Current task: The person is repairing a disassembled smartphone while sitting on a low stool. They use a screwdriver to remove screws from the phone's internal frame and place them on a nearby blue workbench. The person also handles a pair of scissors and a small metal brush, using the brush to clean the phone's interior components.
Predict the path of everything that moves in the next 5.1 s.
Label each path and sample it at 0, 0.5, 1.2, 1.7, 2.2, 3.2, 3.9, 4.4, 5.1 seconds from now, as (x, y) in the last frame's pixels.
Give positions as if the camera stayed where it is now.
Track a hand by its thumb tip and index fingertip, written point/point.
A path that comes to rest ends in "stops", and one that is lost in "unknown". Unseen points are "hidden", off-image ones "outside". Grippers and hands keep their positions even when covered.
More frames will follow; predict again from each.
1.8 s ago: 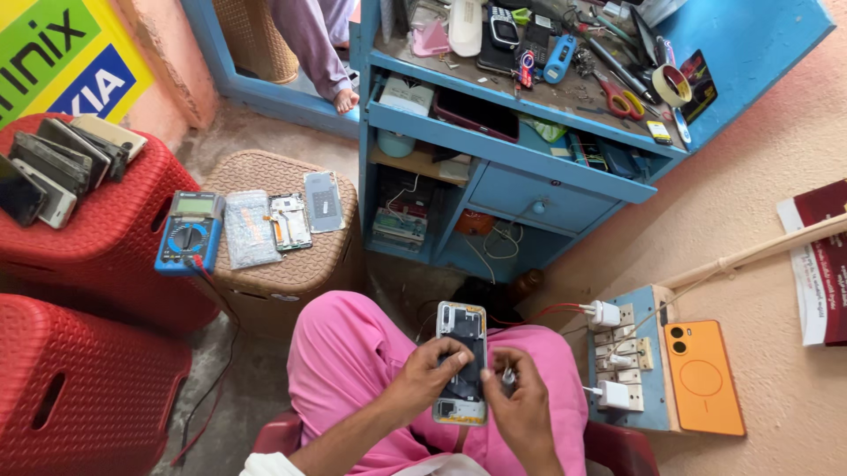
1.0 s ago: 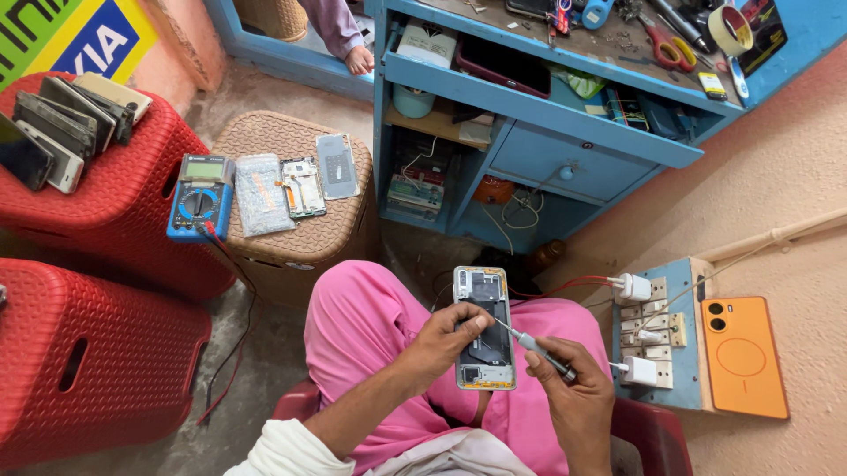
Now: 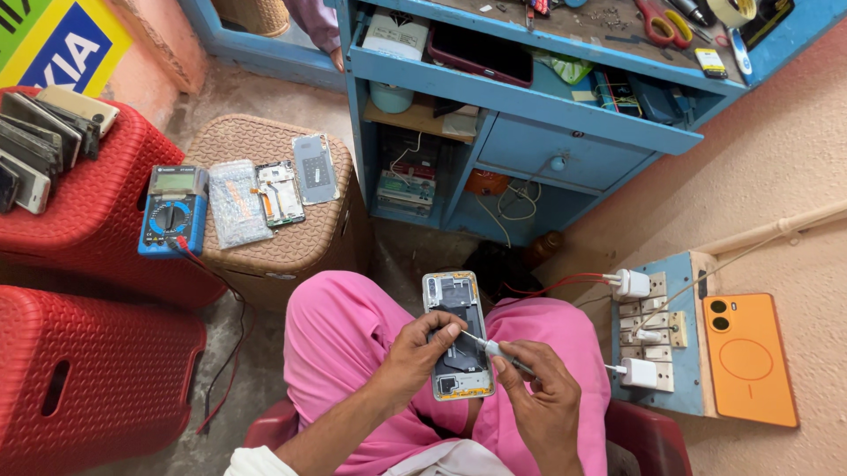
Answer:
opened silver smartphone: (457, 336) (459, 335) (445, 299) (439, 290) (437, 291) (437, 292) (438, 292) (439, 295) (434, 301)
small grey precision screwdriver: (503, 354) (507, 354) (533, 365) (509, 365) (504, 367) (501, 363) (500, 365) (496, 363) (486, 360)
left hand: (455, 326)/(464, 330) (459, 327)/(468, 330) (444, 303)/(406, 248) (438, 301)/(440, 260) (435, 308)/(437, 249) (434, 315)/(441, 252) (437, 318)/(443, 255) (436, 322)/(450, 260) (431, 332)/(445, 263)
right hand: (497, 364)/(502, 345) (500, 361)/(506, 341) (528, 368)/(536, 352) (509, 371)/(511, 355) (502, 374)/(505, 358) (499, 370)/(500, 353) (498, 369)/(500, 355) (492, 367)/(499, 352) (491, 359)/(494, 351)

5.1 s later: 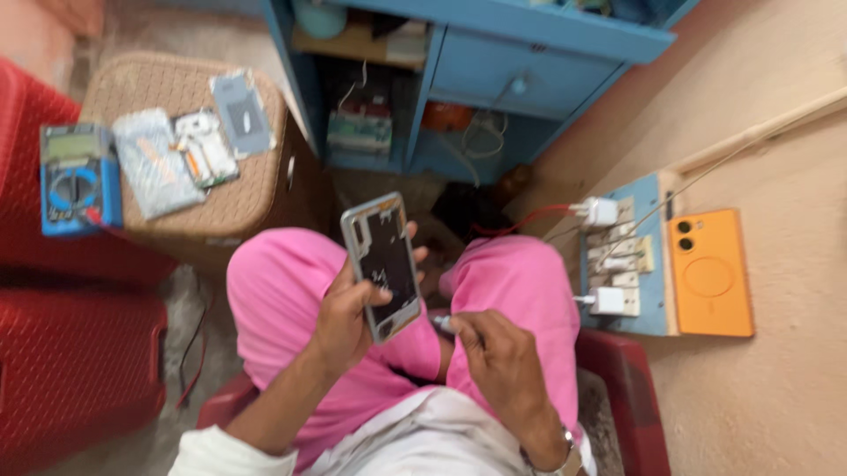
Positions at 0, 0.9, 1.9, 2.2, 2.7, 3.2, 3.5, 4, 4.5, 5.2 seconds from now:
opened silver smartphone: (383, 267) (381, 266) (374, 264) stops
small grey precision screwdriver: (447, 324) (443, 321) (454, 328) (454, 327) (443, 323) (445, 324) (447, 323) (450, 326) (473, 313) (445, 300)
left hand: (382, 303)/(392, 223) (379, 301)/(389, 227) (369, 295)/(388, 222) (372, 298)/(387, 223) (370, 299)/(387, 223) (371, 302)/(387, 223) (370, 302)/(387, 223) (368, 299)/(386, 222) (359, 286)/(376, 213) (380, 304)/(413, 253)
right hand: (452, 322)/(455, 313) (445, 320)/(450, 314) (452, 335)/(455, 321) (447, 332)/(454, 319) (452, 342)/(439, 328) (439, 344)/(450, 317) (446, 335)/(452, 306) (442, 334)/(453, 313) (477, 318)/(462, 293) (426, 307)/(420, 317)

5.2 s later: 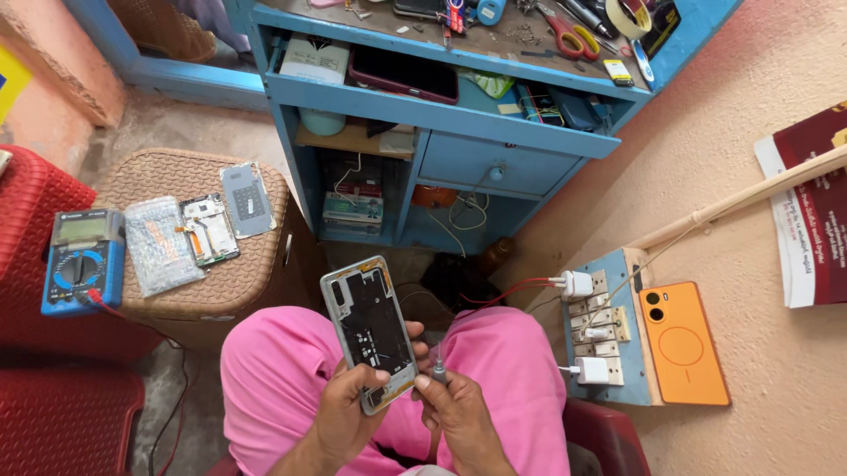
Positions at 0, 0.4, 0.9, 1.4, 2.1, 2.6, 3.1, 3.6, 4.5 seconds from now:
opened silver smartphone: (371, 333) (381, 313) (381, 307) (381, 306) (381, 308) (391, 315) (389, 312) stops
small grey precision screwdriver: (439, 373) (462, 352) (467, 373) (456, 381) (465, 389) (452, 390) (445, 386) (450, 388) (452, 393)
left hand: (378, 376)/(408, 327) (382, 341)/(409, 305) (381, 339)/(407, 297) (381, 339)/(413, 305) (376, 332)/(411, 284) (386, 353)/(423, 325) (384, 352)/(421, 324) (386, 351)/(423, 323) (386, 344)/(424, 317)
right hand: (421, 381)/(416, 391) (464, 367)/(455, 343) (457, 374)/(461, 356) (450, 383)/(454, 368) (454, 388)/(461, 374) (447, 396)/(449, 381) (436, 388)/(443, 373) (443, 400)/(447, 375) (444, 400)/(444, 380)

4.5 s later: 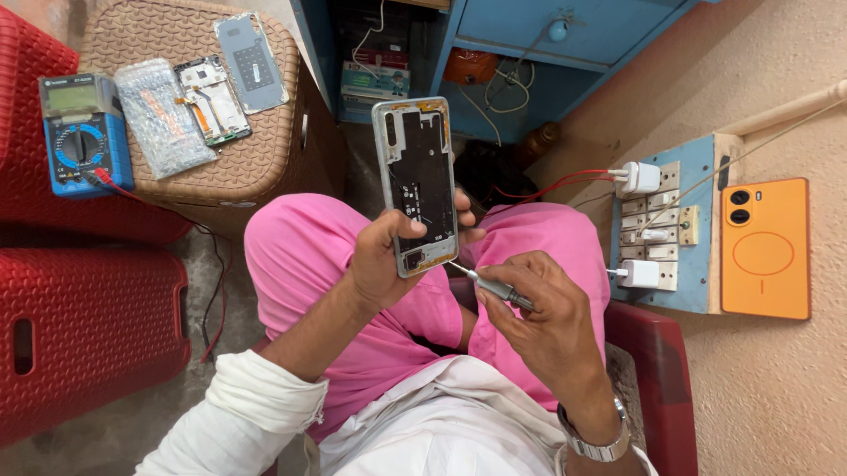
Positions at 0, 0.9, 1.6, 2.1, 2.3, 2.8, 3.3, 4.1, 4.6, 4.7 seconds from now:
opened silver smartphone: (417, 186) (423, 188) (436, 191) (441, 194) (441, 194) (438, 193) (439, 192) (428, 201) stops
small grey precision screwdriver: (492, 286) (481, 287) (474, 286) stops
left hand: (416, 229)/(462, 199) (419, 241)/(460, 201) (430, 251)/(465, 208) (432, 254)/(468, 212) (434, 254)/(469, 213) (431, 252)/(467, 213) (432, 250)/(467, 212) (421, 251)/(456, 211) stops
right hand: (482, 293)/(484, 272) (467, 291)/(474, 267) (456, 299)/(476, 266) (460, 291)/(474, 271) (456, 292)/(470, 268) (457, 291)/(472, 275) (456, 289)/(468, 272) (455, 304)/(460, 278) (461, 296)/(464, 259) (461, 295)/(463, 270)

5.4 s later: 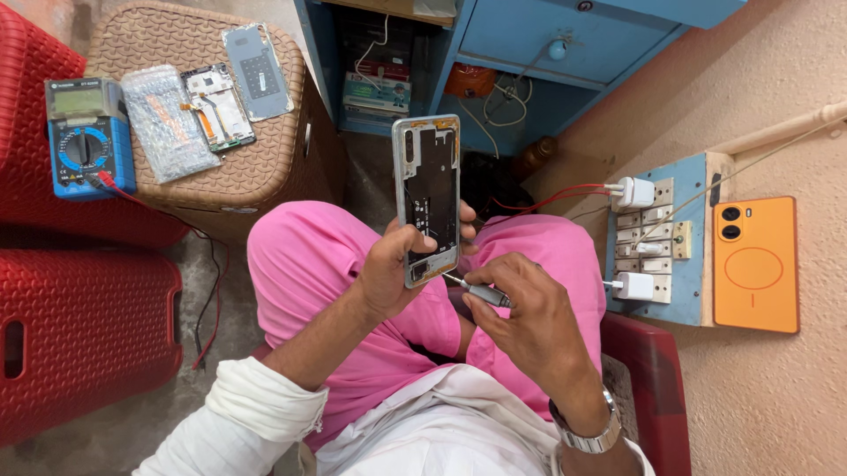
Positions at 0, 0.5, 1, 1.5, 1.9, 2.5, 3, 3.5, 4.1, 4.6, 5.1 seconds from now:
opened silver smartphone: (427, 198) (429, 199) (436, 203) (425, 199) (421, 203) (412, 207) (423, 195) (411, 200) (412, 194) (408, 200) (408, 202)
small grey precision screwdriver: (480, 291) (482, 290) (474, 287) (493, 276) (463, 282) (447, 268) (519, 212) outside outside outside outside
left hand: (423, 242)/(462, 209) (424, 244)/(463, 208) (430, 253)/(467, 217) (422, 241)/(463, 206) (423, 247)/(457, 207) (420, 245)/(448, 207) (424, 222)/(454, 199) (409, 225)/(433, 183) (404, 223)/(427, 179) (414, 224)/(426, 186) (407, 238)/(424, 185)
right hand: (471, 300)/(475, 279) (469, 299)/(476, 276) (465, 288)/(467, 266) (478, 278)/(486, 264) (452, 282)/(455, 267) (443, 269)/(449, 265) (505, 210)/(507, 217) outside outside outside outside

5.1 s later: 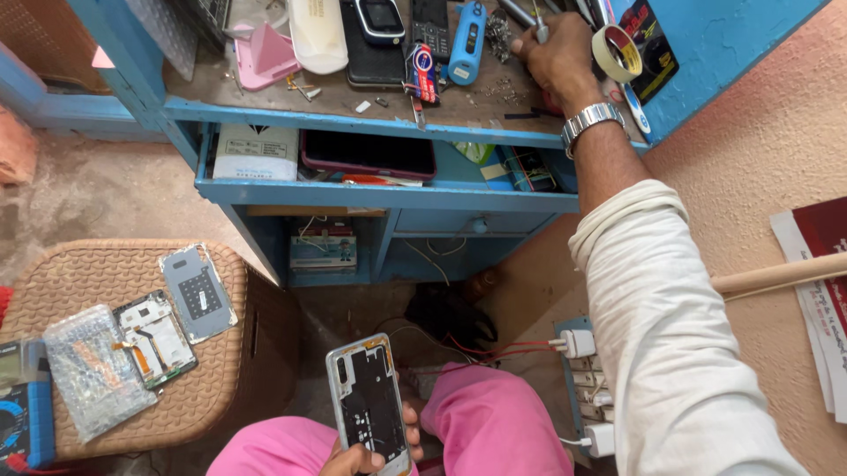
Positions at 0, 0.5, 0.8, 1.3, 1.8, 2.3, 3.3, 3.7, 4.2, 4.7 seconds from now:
opened silver smartphone: (369, 409) (367, 412) (366, 410) (364, 410) (363, 411) (364, 411) (365, 411) (370, 420) (407, 433) (424, 448)
small grey precision screwdriver: (541, 30) (518, 58) (525, 53) (528, 58) (515, 61) (510, 54) (508, 53) (545, 49) (459, 450) outside
left hand: (370, 460)/(384, 379) (369, 451)/(384, 382) (368, 453)/(382, 383) (367, 446)/(381, 383) (367, 450)/(381, 382) (365, 448)/(381, 382) (367, 449)/(380, 385) (369, 454)/(393, 404) (410, 450)/(418, 418) (419, 457)/(427, 456)
right hand: (511, 45)/(523, 45) (495, 77)/(502, 74) (510, 74)/(506, 69) (525, 80)/(509, 72) (510, 75)/(492, 68) (491, 73)/(491, 64) (492, 73)/(498, 69) (526, 54)/(527, 72) (428, 441)/(431, 432) outside/(431, 470)

